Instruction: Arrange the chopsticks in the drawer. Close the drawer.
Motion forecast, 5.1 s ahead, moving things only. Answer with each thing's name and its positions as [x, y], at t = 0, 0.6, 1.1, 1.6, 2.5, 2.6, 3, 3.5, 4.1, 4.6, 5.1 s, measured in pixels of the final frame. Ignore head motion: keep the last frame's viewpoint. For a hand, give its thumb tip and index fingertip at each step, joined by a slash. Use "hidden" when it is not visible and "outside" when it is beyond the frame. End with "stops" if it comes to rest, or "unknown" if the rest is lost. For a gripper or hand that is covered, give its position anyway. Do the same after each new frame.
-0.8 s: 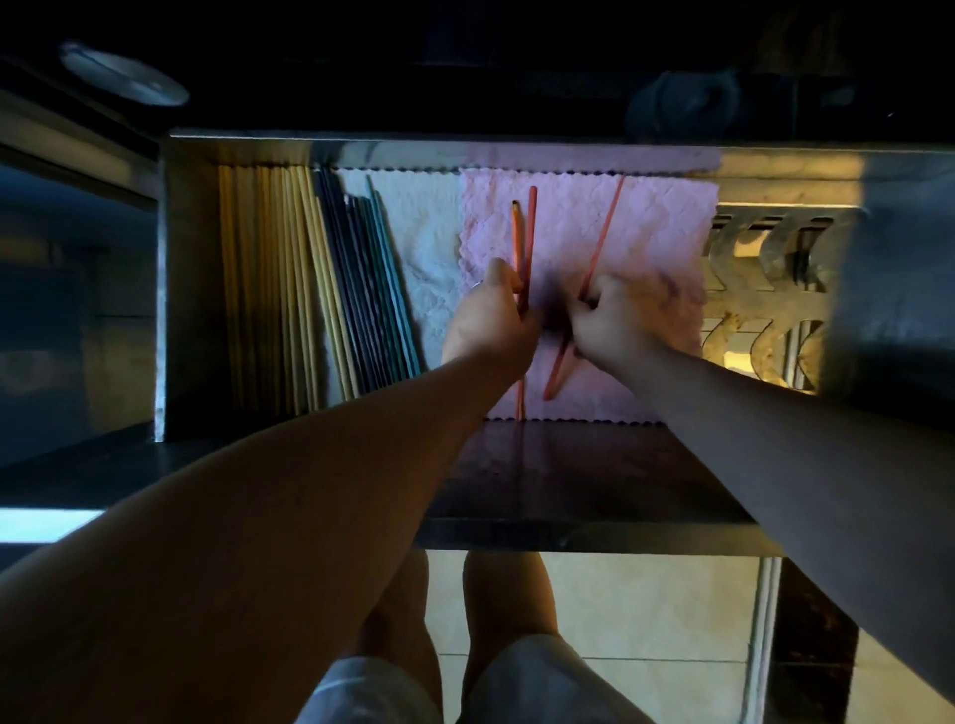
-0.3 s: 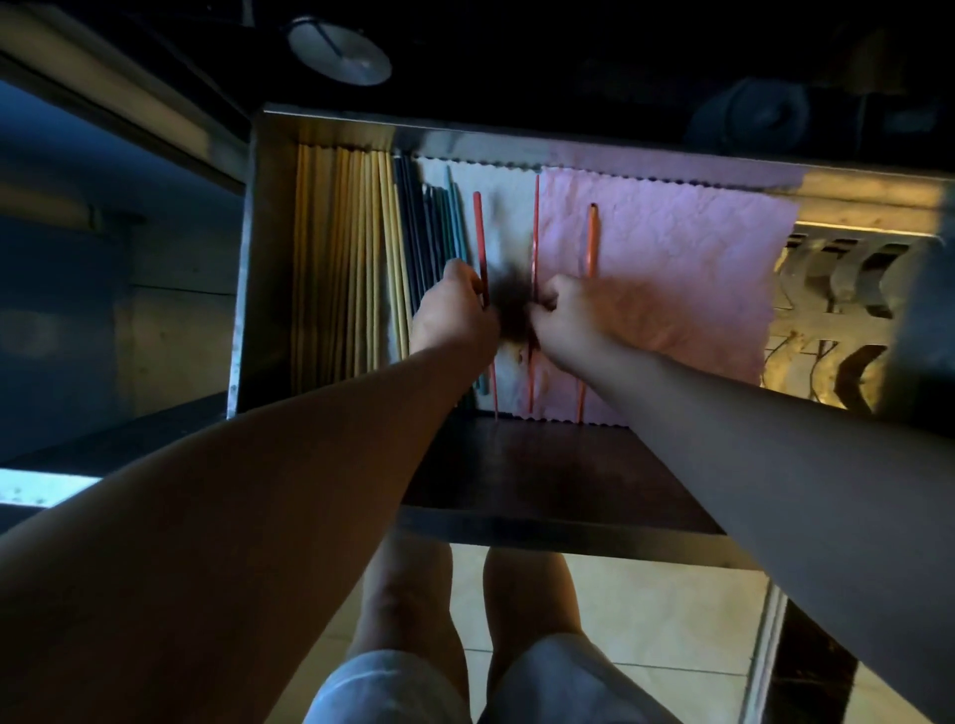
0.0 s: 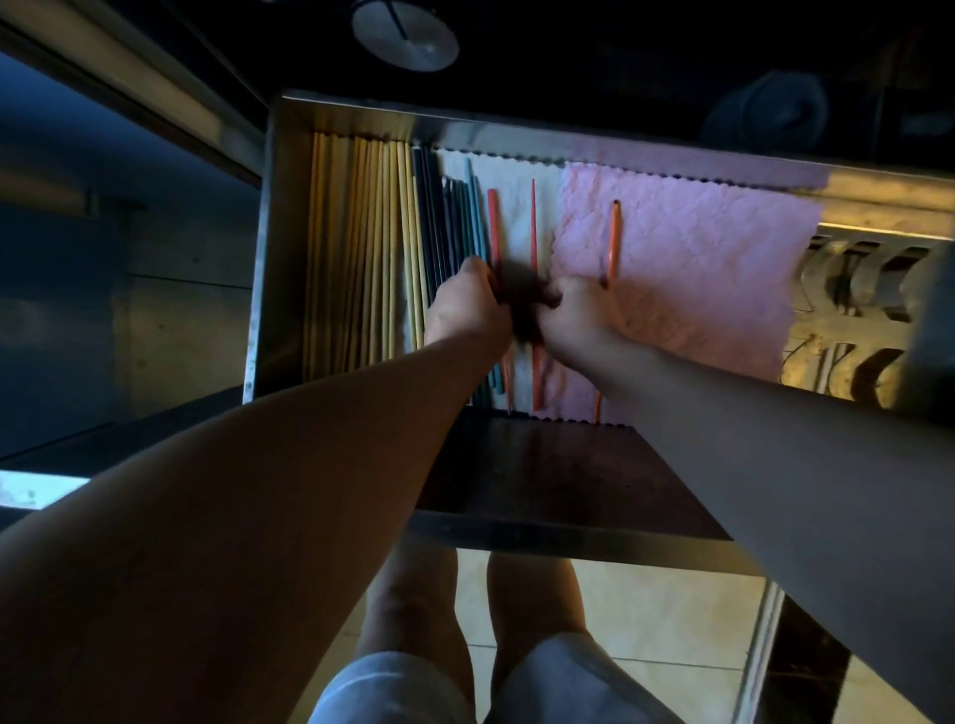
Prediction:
red chopstick: [536, 296] [518, 295] [510, 296] stops
orange chopstick: [607, 311] [607, 310] [607, 309] [531, 306] [515, 298] stops
stainless steel drawer: [642, 336] [642, 336] [642, 336] [642, 336] [642, 336] [642, 336] [642, 336] [642, 336] [642, 336] [680, 324] [695, 267]
left hand: [496, 303]/[489, 286] [497, 316]/[539, 257] [504, 315]/[526, 260] [488, 320]/[500, 255] [465, 331]/[495, 255] [464, 339]/[485, 270] [488, 433]/[473, 352] outside/[524, 581] [560, 687]/[575, 631] [511, 541]/[594, 515] [520, 301]/[632, 370]
right hand: [530, 305]/[531, 307] [596, 279]/[595, 276] [600, 297]/[613, 294] [540, 304]/[534, 306] [534, 305]/[524, 292] [539, 309]/[536, 299] [580, 422]/[625, 351] outside/[767, 605] outside/[820, 641] outside/[814, 541] outside/[834, 419]

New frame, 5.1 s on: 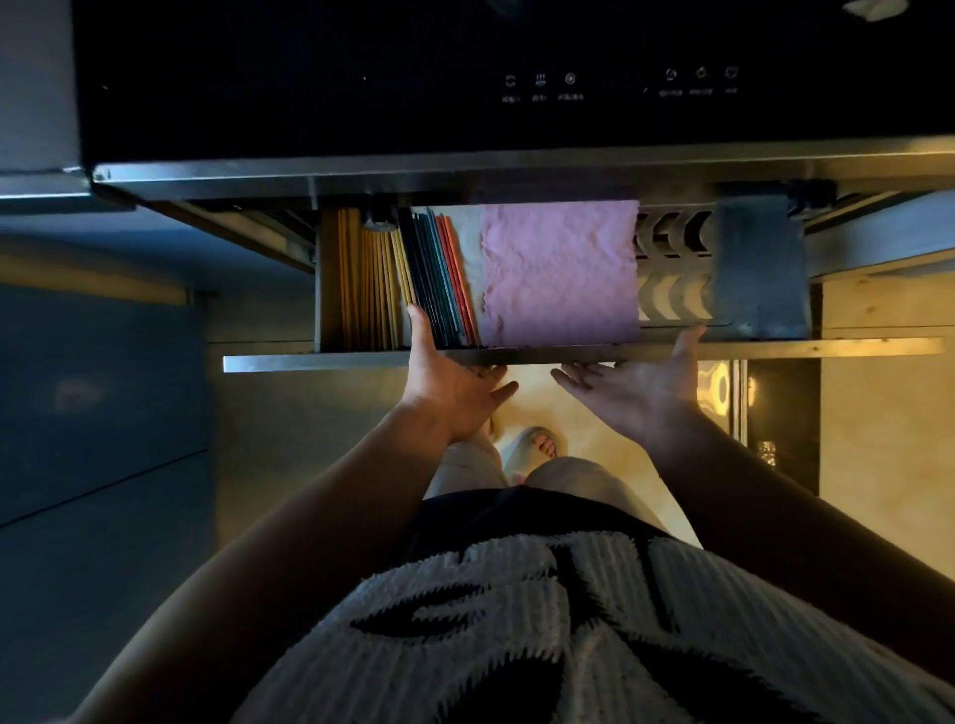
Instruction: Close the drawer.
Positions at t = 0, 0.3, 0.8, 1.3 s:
stainless steel drawer: [564, 281] [562, 243] [561, 213] [569, 200]
left hand: [418, 301]/[489, 329] [429, 247]/[481, 278] [439, 193]/[466, 218] [443, 177]/[452, 204]
right hand: [692, 312]/[593, 341] [679, 260]/[605, 286] [667, 192]/[607, 221] [636, 173]/[602, 205]

